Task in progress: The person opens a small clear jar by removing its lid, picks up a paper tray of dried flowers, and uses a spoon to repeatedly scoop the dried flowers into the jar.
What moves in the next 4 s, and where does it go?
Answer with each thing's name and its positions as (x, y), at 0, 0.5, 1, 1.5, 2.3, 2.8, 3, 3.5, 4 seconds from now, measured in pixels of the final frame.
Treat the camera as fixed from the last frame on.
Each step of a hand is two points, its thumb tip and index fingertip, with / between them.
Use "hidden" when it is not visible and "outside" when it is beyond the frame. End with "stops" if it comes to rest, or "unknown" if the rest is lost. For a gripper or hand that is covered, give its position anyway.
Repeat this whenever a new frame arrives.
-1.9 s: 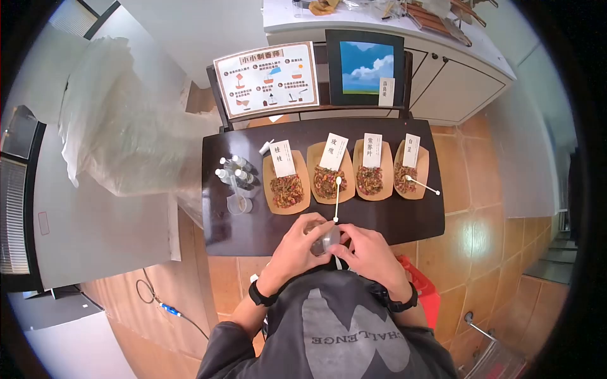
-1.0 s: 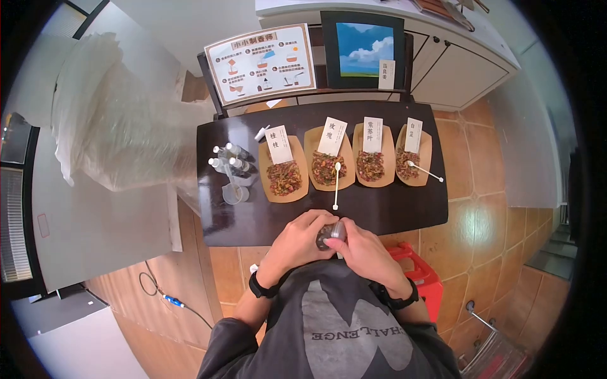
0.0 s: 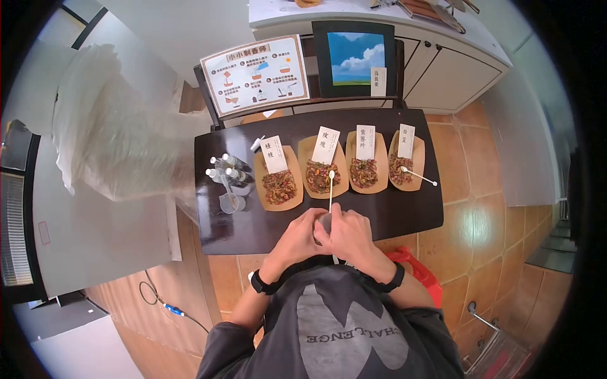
small clear jar: (318, 232) (315, 244) (300, 245) (303, 250) (306, 248) (302, 234) (306, 229) (312, 223) (308, 222)
round translucent jar lid: (325, 224) (327, 237) (313, 241) (312, 248) (322, 245) (372, 221) (374, 218) stops
left hand: (332, 245)/(325, 212) (326, 257)/(327, 226) (311, 258)/(316, 231) (314, 259)/(319, 229) (313, 263)/(314, 238) (309, 248)/(309, 221) (312, 245)/(311, 216) (316, 240)/(313, 209) (299, 247)/(290, 219)
right hand: (318, 224)/(335, 217) (318, 237)/(333, 226) (312, 250)/(312, 231) (305, 259)/(303, 243) (332, 252)/(317, 237) (369, 232)/(378, 218) (370, 231)/(381, 219) (370, 231)/(382, 222) (367, 225)/(374, 215)

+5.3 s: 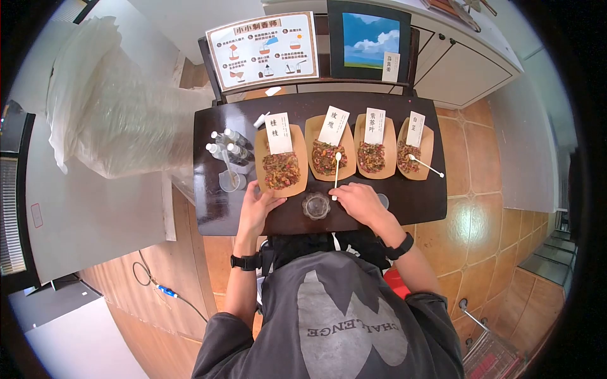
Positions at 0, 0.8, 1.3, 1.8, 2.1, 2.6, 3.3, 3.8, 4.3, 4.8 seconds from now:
long white spoon: (337, 175) (342, 182) (319, 201) (323, 194) (317, 198) (310, 200) (314, 201) (308, 203) (311, 200) (322, 195)
paper tray of dried flowers labeled 桂枝: (281, 160) (279, 170) (286, 176) (291, 180) (293, 183) (295, 184) (292, 184) (291, 182) (291, 182) (287, 179)
left hand: (270, 188)/(266, 181) (272, 202)/(271, 185) (277, 209)/(272, 187) (280, 215)/(271, 184) (281, 218)/(271, 185) (284, 218)/(274, 186) (282, 217)/(272, 186) (281, 214)/(270, 186) (279, 214)/(270, 186) (275, 209)/(266, 184)
right hand: (342, 200)/(334, 193) (363, 210)/(358, 198) (341, 223)/(334, 213) (354, 211)/(345, 203) (344, 209)/(335, 204) (338, 206)/(328, 203) (342, 208)/(334, 204) (335, 206)/(326, 206) (340, 203)/(329, 202) (351, 200)/(340, 198)

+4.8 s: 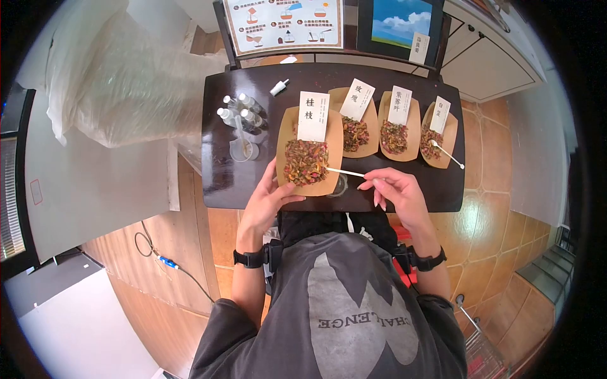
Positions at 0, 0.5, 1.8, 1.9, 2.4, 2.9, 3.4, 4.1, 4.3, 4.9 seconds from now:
long white spoon: (346, 172) (366, 185) (352, 192) (351, 192) (353, 174) (349, 173) (339, 178) (336, 178) (336, 177) (354, 162)
paper tray of dried flowers labeled 桂枝: (309, 152) (297, 144) (295, 145) (296, 146) (310, 153) (314, 155) stops
left hand: (293, 184)/(285, 156) (284, 177)/(274, 150) (282, 178)/(271, 151) (282, 178)/(271, 151) (292, 185)/(283, 156) (294, 188)/(285, 156) stops
right hand: (378, 182)/(366, 178) (397, 196)/(387, 191) (370, 193)/(365, 191) (372, 191)/(365, 190) (384, 190)/(375, 180) (374, 179)/(368, 173) (363, 179)/(354, 177) (361, 178)/(351, 175) (362, 177)/(352, 175) (378, 168)/(370, 164)

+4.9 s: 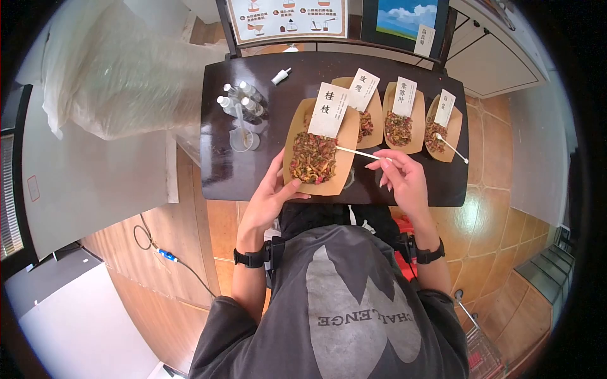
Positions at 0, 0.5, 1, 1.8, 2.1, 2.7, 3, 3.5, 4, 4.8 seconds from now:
long white spoon: (359, 153) (344, 160) (350, 162) (376, 177) (375, 181) (370, 182) (363, 183) (361, 186) (369, 181) (347, 161)
paper tray of dried flowers labeled 桂枝: (320, 147) (320, 148) (321, 147) (303, 143) (302, 142) (301, 142) (301, 142) (303, 143) (306, 144) (325, 153)
left hand: (300, 182)/(290, 147) (301, 182)/(291, 148) (302, 181)/(292, 148) (287, 174)/(277, 147) (285, 174)/(276, 147) unknown
right hand: (384, 161)/(376, 156) (367, 164)/(357, 159) (374, 166)/(364, 162) (402, 181)/(392, 178) (400, 186)/(391, 183) (390, 188)/(384, 184) (387, 195)/(382, 187) (387, 208)/(379, 194) (397, 198)/(390, 189) (372, 175)/(368, 171)

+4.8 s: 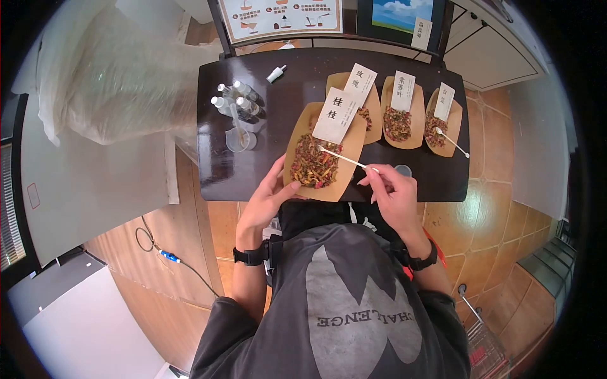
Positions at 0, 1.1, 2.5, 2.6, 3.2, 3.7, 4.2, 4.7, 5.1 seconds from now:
long white spoon: (346, 159) (336, 171) (373, 176) (372, 177) (361, 186) (368, 176) (339, 165) (342, 162) (364, 165)
paper tray of dried flowers labeled 桂枝: (323, 152) (321, 149) (301, 144) (302, 144) (301, 144) (306, 145) (312, 145) (318, 146) (306, 140)
left hand: (299, 183)/(294, 151) (300, 180)/(294, 151) (282, 174)/(276, 149) (281, 173)/(276, 149) (281, 174)/(276, 148) (286, 176)/(281, 149) unknown
right hand: (372, 172)/(367, 169) (362, 174)/(353, 182) (400, 183)/(390, 189) (398, 185)/(388, 189) (379, 203)/(380, 196) (395, 193)/(392, 191) (364, 167)/(358, 175) (371, 161)/(363, 170) (395, 168)/(385, 176)

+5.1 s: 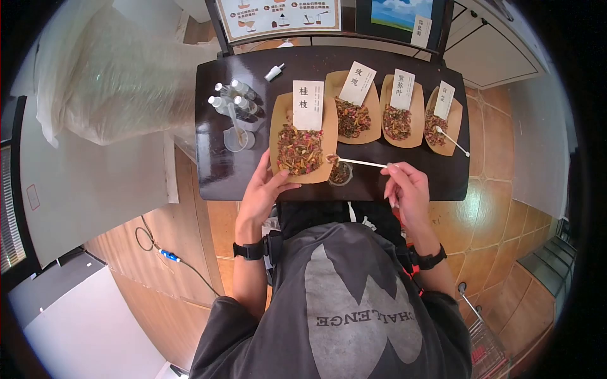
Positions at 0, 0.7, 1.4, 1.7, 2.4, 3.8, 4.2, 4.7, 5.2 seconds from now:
long white spoon: (361, 163) (363, 181) (367, 182) (374, 132) (355, 118) (359, 117) (362, 128) (357, 153) (369, 172)
paper tray of dried flowers labeled 桂枝: (303, 138) (291, 124) (298, 110) (293, 107) stops
paper tray of dried flowers labeled 玫瑰: (354, 107) (354, 107) (354, 107) (354, 107) (354, 107) (357, 101) (358, 110) (338, 132) (322, 149)
left hand: (286, 171)/(280, 145) (282, 156)/(272, 139) (286, 142)/(274, 131) (285, 150)/(268, 144) (286, 152)/(280, 150) (281, 155)/(271, 146) (307, 129)/(307, 119) (304, 124)/(318, 127) (287, 140)/(304, 141)
right hand: (393, 166)/(383, 174) (384, 194)/(383, 190) (389, 199)/(388, 195) (399, 156)/(389, 152) (371, 136)/(363, 136) (374, 139)/(368, 138) (387, 154)/(376, 149) (390, 170)/(377, 170) (397, 184)/(389, 185)

